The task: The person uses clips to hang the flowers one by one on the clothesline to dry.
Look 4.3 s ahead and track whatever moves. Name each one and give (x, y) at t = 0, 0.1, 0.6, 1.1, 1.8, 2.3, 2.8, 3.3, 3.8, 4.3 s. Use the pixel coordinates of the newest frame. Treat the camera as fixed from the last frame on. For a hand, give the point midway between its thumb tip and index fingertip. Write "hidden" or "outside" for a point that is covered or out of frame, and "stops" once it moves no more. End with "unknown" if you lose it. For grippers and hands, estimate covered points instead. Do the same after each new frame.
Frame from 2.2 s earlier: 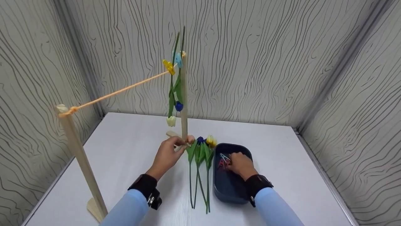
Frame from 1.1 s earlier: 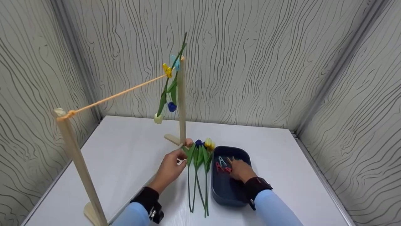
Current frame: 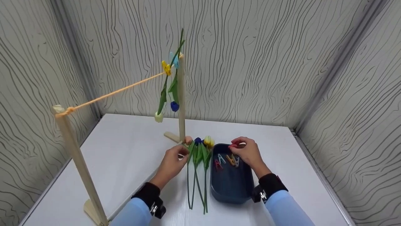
red clothespin: (233, 146) (233, 145) (227, 142) (214, 138) (206, 130) (204, 126) (203, 127) (202, 127) (200, 125) (200, 124)
left hand: (194, 160) (195, 159) (203, 153) (207, 144) (210, 136) (210, 132) (209, 132) (208, 133) (207, 131) (206, 130)
right hand: (236, 152) (235, 151) (229, 150) (218, 146) (213, 140) (210, 138) (209, 138) (208, 139) stops

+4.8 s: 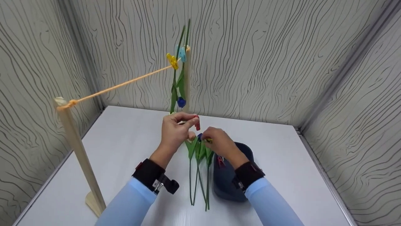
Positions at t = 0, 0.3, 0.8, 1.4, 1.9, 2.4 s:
red clothespin: hidden (196, 124) (194, 123) (190, 121) (186, 116) (182, 99)
blue tulip: (198, 162) (198, 162) (199, 165) (203, 153) (210, 123) (202, 110)

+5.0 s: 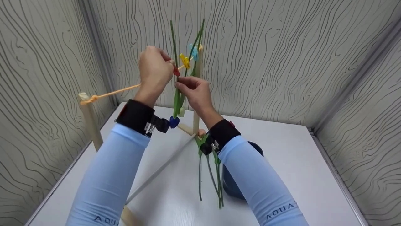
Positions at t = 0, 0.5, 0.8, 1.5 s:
blue tulip: (177, 85) (177, 86) (177, 85) (179, 73)
left hand: (178, 69) (178, 73) (176, 71) (198, 85)
right hand: (182, 88) (182, 89) (183, 89) (204, 103)

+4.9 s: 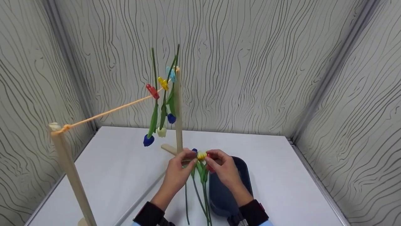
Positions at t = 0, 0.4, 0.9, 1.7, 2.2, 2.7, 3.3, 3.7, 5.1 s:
red clothespin: (209, 155) (201, 152) (198, 149) (194, 150) (181, 151) (177, 152) (172, 150) (172, 147) (156, 95)
pink tulip: (186, 185) (186, 185) (186, 185) (186, 185) (186, 185) (184, 178) (178, 169) (185, 150) (174, 125)
left hand: (202, 162) (205, 157) (203, 154) (199, 153) (184, 150) (181, 151) (176, 149) (176, 146) (159, 93)
right hand: (210, 162) (206, 160) (203, 160) (200, 160) (197, 170) (192, 180) (185, 173) (193, 154) (181, 124)

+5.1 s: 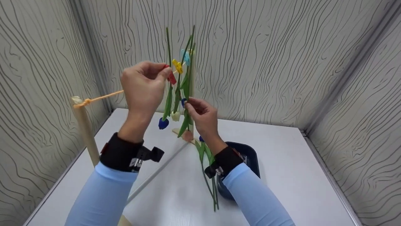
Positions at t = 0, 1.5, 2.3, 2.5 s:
red clothespin: (170, 75) (160, 82) (155, 76) (155, 76)
pink tulip: (187, 105) (161, 95) stops
left hand: (173, 73) (161, 79) (165, 72) (174, 95)
right hand: (193, 108) (165, 97) (170, 98) (177, 103)

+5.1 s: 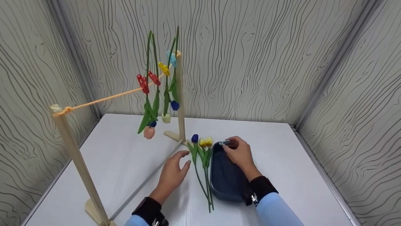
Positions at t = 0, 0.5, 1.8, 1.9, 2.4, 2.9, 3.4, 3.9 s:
light blue clothespin: (224, 143) (227, 140) (197, 140) (197, 140) (194, 138) (190, 136) (185, 135) (183, 134)
left hand: (195, 162) (198, 157) (202, 145) (201, 144) (198, 141) (193, 136) (189, 134) (188, 133)
right hand: (229, 149) (230, 141) (201, 149) (200, 149) (198, 147) (202, 146) (203, 166) (200, 168)

